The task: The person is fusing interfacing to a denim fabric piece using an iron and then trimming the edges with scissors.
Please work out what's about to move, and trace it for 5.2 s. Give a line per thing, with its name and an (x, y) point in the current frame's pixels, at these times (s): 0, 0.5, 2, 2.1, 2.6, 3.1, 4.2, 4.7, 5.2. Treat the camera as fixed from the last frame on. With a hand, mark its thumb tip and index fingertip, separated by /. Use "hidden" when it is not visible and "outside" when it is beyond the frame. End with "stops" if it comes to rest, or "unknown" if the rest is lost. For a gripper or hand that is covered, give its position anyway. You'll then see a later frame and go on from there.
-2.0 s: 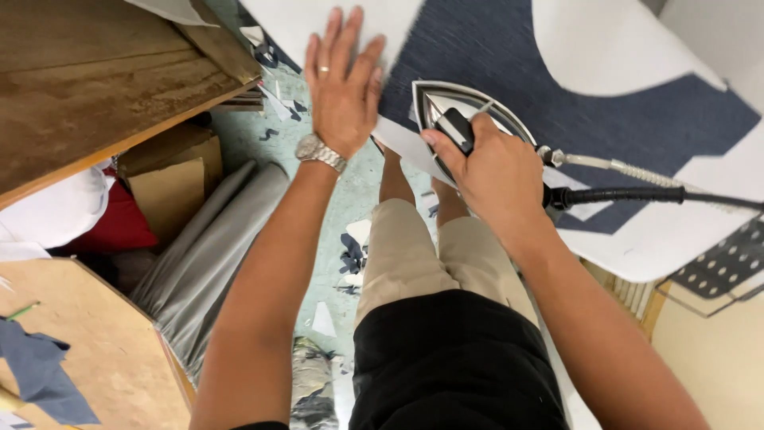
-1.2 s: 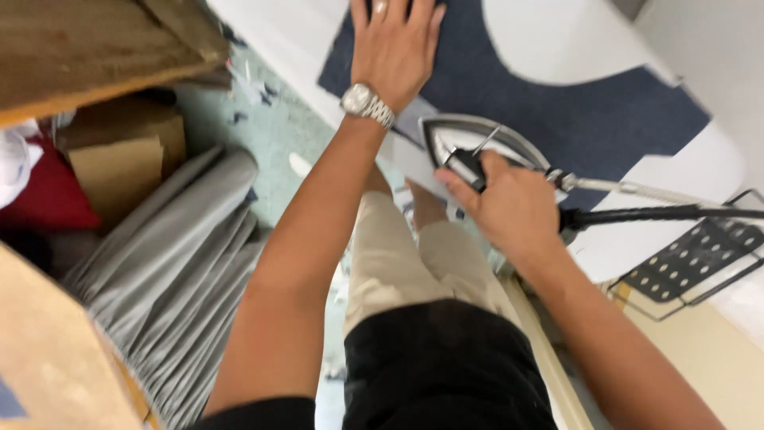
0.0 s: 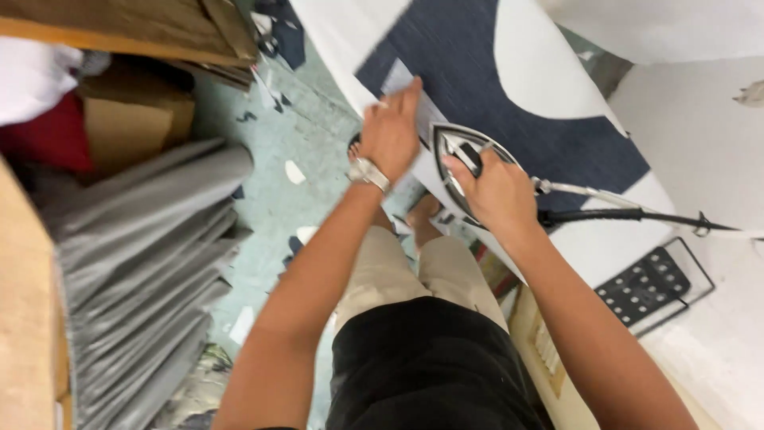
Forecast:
steam iron with black handle: (480, 171) (502, 192) (491, 183) (488, 184) (509, 206) (514, 207) (523, 216) (518, 219) (531, 228)
left hand: (407, 122)/(417, 81) (438, 127)/(420, 85) (434, 127)/(415, 84) (435, 124)/(415, 85) (446, 144)/(414, 86) (426, 142)/(436, 111) (443, 154)/(448, 140) (440, 157)/(448, 143) (448, 157)/(445, 141)
right hand: (447, 163)/(482, 172) (473, 194)/(506, 184) (451, 189)/(485, 179) (449, 192)/(483, 179) (477, 217)/(513, 211) (479, 217)/(515, 216) (483, 224)/(518, 222) (478, 230)/(513, 228) (501, 230)/(527, 233)

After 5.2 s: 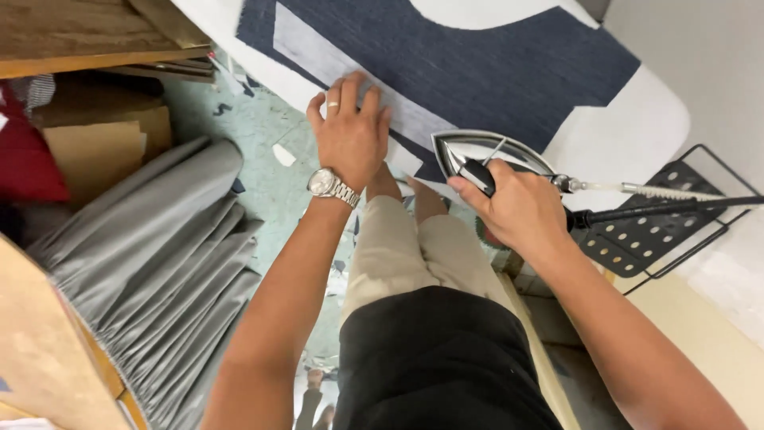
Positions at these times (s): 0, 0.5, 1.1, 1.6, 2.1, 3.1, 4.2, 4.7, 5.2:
steam iron with black handle: (495, 176) (511, 184) (549, 222) (518, 182) (534, 196) (544, 198) (319, 41) (321, 47) (293, 27)
left hand: (384, 111)/(374, 93) (404, 112)/(377, 79) (416, 150)/(423, 122) (425, 145)/(421, 114) (431, 146)/(426, 112) (359, 105)/(331, 62) outside outside outside
right hand: (456, 185)/(498, 181) (465, 196)/(506, 192) (505, 232)/(539, 234) (478, 187)/(510, 188) (495, 195)/(525, 203) (503, 194)/(536, 207) (266, 34)/(332, 56) (267, 51)/(330, 61) (232, 33)/(306, 48)

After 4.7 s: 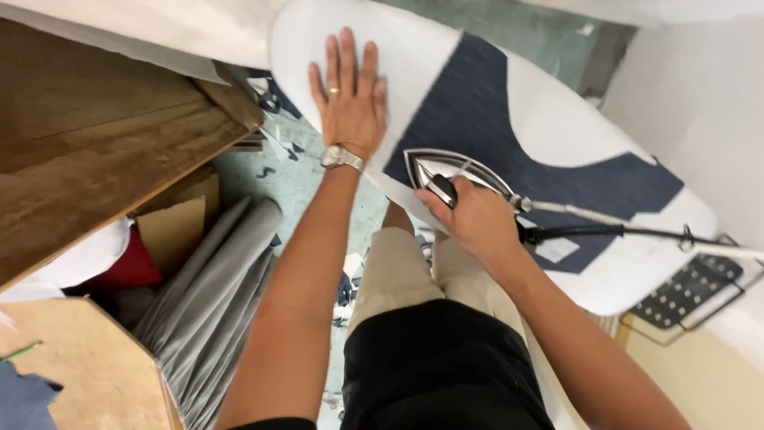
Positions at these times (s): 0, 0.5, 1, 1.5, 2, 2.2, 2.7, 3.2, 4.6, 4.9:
steam iron with black handle: (460, 189) (440, 176) (458, 198) (481, 215) (485, 202) (486, 202) (477, 188) (464, 185) (483, 195) (474, 191)
left hand: (384, 79)/(373, 39) (378, 81)/(375, 40) (376, 83)/(370, 42) (384, 118)/(385, 88) (413, 160)/(425, 141) (398, 152)/(408, 132) (377, 163)/(379, 141) (387, 168)/(397, 149) (387, 174)/(405, 155) (391, 170)/(408, 153)
right hand: (421, 195)/(459, 193) (401, 186)/(439, 183) (421, 205)/(459, 205) (442, 229)/(480, 226) (453, 208)/(489, 210) (448, 207)/(486, 200) (441, 192)/(479, 193) (427, 196)/(467, 187) (442, 201)/(481, 194) (432, 204)/(467, 190)

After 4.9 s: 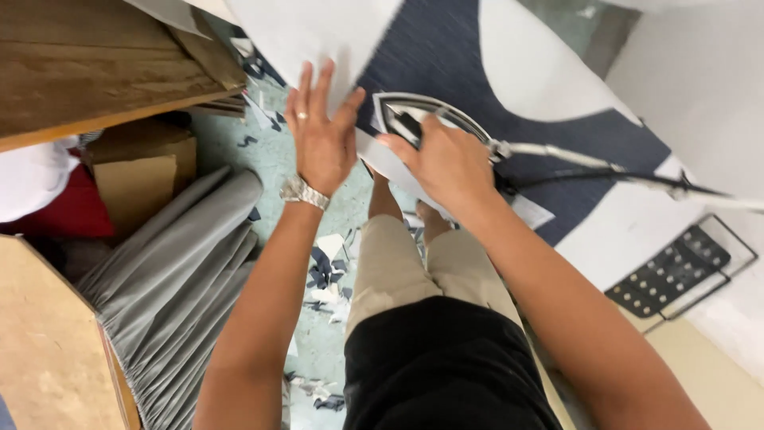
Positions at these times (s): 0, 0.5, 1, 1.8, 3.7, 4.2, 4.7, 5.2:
steam iron with black handle: (434, 136) (482, 187) (485, 181) (508, 208) (435, 133) (439, 129) (444, 124) (426, 129)
left hand: (347, 110)/(365, 91) (382, 112)/(392, 99) (381, 116)/(392, 102) (454, 89)/(450, 48) (357, 285)/(343, 271) (448, 343)/(445, 336) (360, 273)/(351, 259) (349, 97)/(343, 71)
right hand: (385, 144)/(430, 139) (443, 203)/(484, 199) (441, 192)/(483, 196) (468, 222)/(506, 212) (395, 94)/(448, 102) unknown

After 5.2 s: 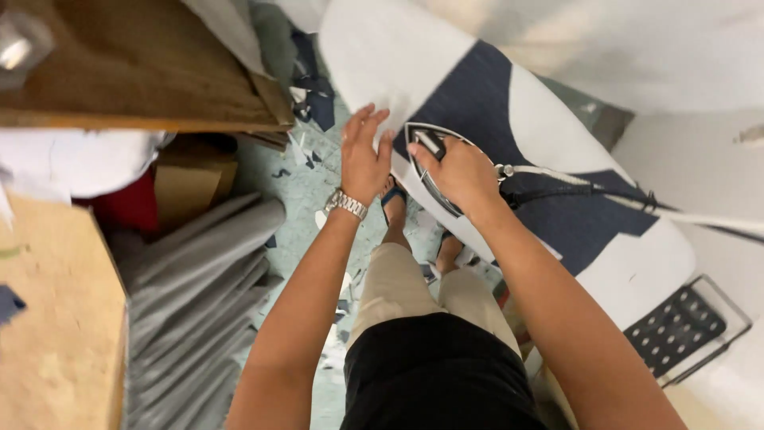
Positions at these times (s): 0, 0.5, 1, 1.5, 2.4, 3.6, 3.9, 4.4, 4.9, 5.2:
steam iron with black handle: (449, 165) (496, 210) (516, 226) (551, 269) (526, 241) (569, 296) (566, 280) (596, 313) (568, 275) (517, 224)
left hand: (389, 133)/(388, 113) (419, 157)/(427, 141) (419, 149)/(432, 131) (520, 173)/(529, 141) (478, 121)/(478, 87) (475, 127)/(474, 90) (471, 129)/(464, 91) (466, 144)/(457, 111) (448, 168)/(435, 135) (413, 135)/(403, 103)
right hand: (414, 148)/(442, 157) (462, 211)/(488, 218) (479, 229)/(507, 229) (518, 277)/(548, 281) (484, 253)/(518, 254) (537, 313)/(570, 317) (537, 285)/(562, 292) (565, 321)/(589, 320) (537, 275)/(559, 276) (476, 231)/(508, 224)

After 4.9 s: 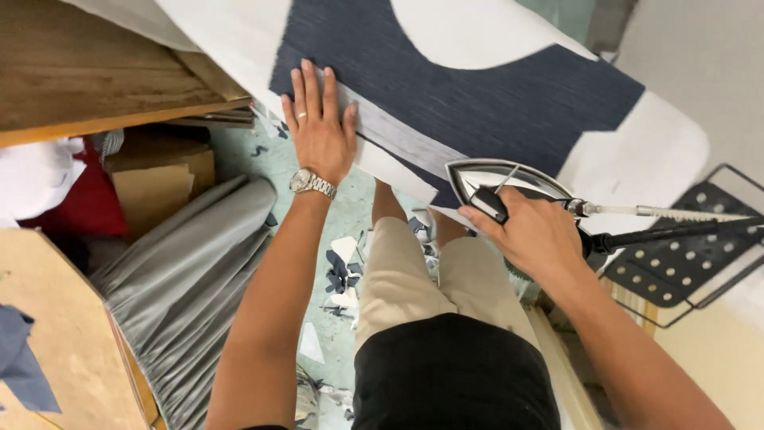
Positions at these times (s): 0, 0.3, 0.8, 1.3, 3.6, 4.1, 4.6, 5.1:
steam iron with black handle: (511, 202) (405, 143) (238, 29) (484, 176) hidden hidden hidden (574, 362)
metal scissors: hidden hidden hidden hidden outside outside (40, 361) (284, 318)
left hand: (353, 100)/(328, 64) (302, 71)/(277, 33) (210, 51)/(193, 18) (331, 108)/(320, 79) outside outside (4, 375)/outside (266, 290)/(256, 280)
right hand: (466, 210)/(508, 205) (375, 172)/(426, 153) (258, 76)/(321, 80) (449, 202)/(486, 204) unknown

